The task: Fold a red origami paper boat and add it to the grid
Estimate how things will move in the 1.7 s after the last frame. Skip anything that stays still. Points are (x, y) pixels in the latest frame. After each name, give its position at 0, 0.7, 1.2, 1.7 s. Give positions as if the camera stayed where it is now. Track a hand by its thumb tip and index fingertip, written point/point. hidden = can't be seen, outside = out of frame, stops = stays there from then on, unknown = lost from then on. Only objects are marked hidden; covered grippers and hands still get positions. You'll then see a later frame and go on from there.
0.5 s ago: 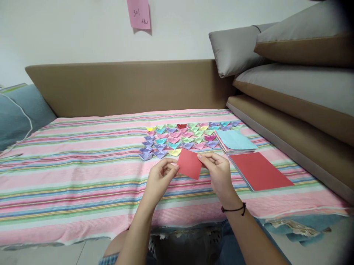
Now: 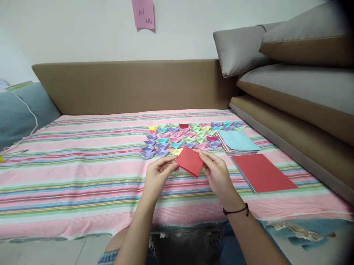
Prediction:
folded red origami paper: (189, 161) (182, 153) (176, 163) (182, 170)
left hand: (178, 163)/(178, 157) (171, 157)/(173, 162) (166, 156)/(169, 164) (180, 164)/(178, 165)
right hand: (201, 153)/(196, 150) (194, 158)/(193, 145) (182, 182)/(179, 159) (186, 168)/(186, 167)

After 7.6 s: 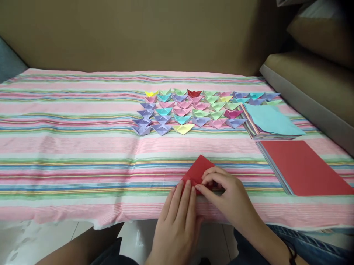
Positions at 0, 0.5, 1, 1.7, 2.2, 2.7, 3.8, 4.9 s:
folded red origami paper: (197, 175) (198, 176) (198, 176) (198, 176) (197, 178) (196, 179) (194, 181) (203, 213)
left hand: (199, 213)/(197, 190) (202, 211)/(196, 189) (201, 212)/(197, 189) (206, 221)/(205, 194) (207, 224)/(207, 196) (205, 224)/(208, 196) (187, 223)/(183, 200) (194, 193)/(189, 182)
right hand: (200, 184)/(204, 190) (201, 184)/(205, 188) (204, 181)/(204, 182) (209, 187)/(196, 182) (209, 187)/(188, 180) (207, 184)/(188, 180) (205, 189)/(187, 180) (216, 202)/(212, 193)

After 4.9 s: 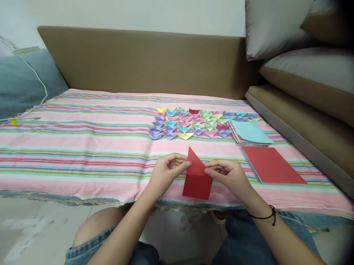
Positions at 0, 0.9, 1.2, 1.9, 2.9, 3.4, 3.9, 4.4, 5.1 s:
folded red origami paper: (197, 177) (189, 184) (188, 184) (186, 189) (183, 191) (184, 190) (183, 191) (189, 144) (188, 146)
left hand: (192, 163)/(190, 161) (198, 168)/(202, 166) (197, 168)/(203, 166) (197, 172)/(199, 166) (193, 175)/(203, 175) (190, 176)/(203, 177) (189, 179)/(199, 170) (207, 169)/(205, 173) (183, 152)/(181, 156)
right hand: (205, 171)/(203, 168) (201, 168)/(199, 160) (200, 169)/(199, 161) (199, 171)/(202, 162) (202, 178)/(203, 176) (200, 178)/(204, 174) (196, 186)/(198, 191) (208, 158)/(209, 168) (202, 161)/(204, 171)

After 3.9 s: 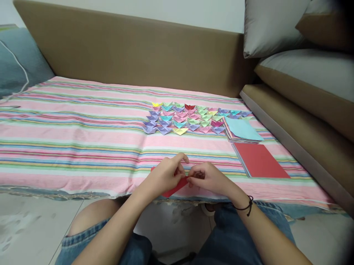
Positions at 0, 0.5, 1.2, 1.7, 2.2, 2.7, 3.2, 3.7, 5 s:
folded red origami paper: (174, 185) (182, 139) (180, 140) (173, 142) (179, 146) (173, 139) (180, 144) (192, 134) (188, 157)
left hand: (181, 173)/(191, 165) (198, 163)/(196, 167) (176, 146)/(174, 150) (192, 158)/(189, 157) (190, 159)/(182, 155) (184, 153)/(176, 146) (192, 157)/(182, 151) (166, 136)/(183, 141) (189, 166)/(183, 146)
right hand: (188, 180)/(190, 185) (200, 153)/(201, 162) (194, 155)/(196, 165) (191, 159)/(194, 168) (188, 161)/(188, 164) (195, 157)/(196, 163) (191, 158)/(194, 168) (203, 155)/(200, 159) unknown

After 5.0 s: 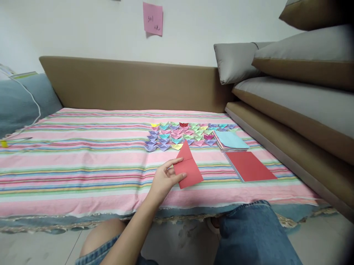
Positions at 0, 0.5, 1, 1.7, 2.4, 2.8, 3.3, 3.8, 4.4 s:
folded red origami paper: (188, 168) (187, 169) (184, 167) (188, 162) (189, 178) (188, 181) (187, 189) (190, 190) (192, 190)
left hand: (189, 175)/(183, 159) (189, 175)/(183, 159) (178, 165)/(179, 158) (186, 175)/(184, 159) (189, 178)/(195, 166) (187, 171)/(179, 162) (190, 173)/(183, 168) (190, 171)/(178, 159) (184, 166)/(172, 157)

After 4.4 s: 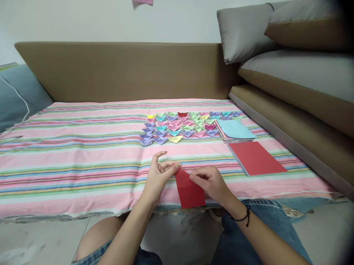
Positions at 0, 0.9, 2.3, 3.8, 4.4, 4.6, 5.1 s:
folded red origami paper: (190, 190) (196, 190) (192, 184) (188, 188) (190, 182) (191, 177) (193, 174)
left hand: (179, 164)/(167, 153) (173, 175)/(164, 156) (192, 176)/(200, 173) (190, 188)/(190, 166) (183, 195)/(189, 190) (183, 181)/(181, 185) (190, 197)/(194, 181)

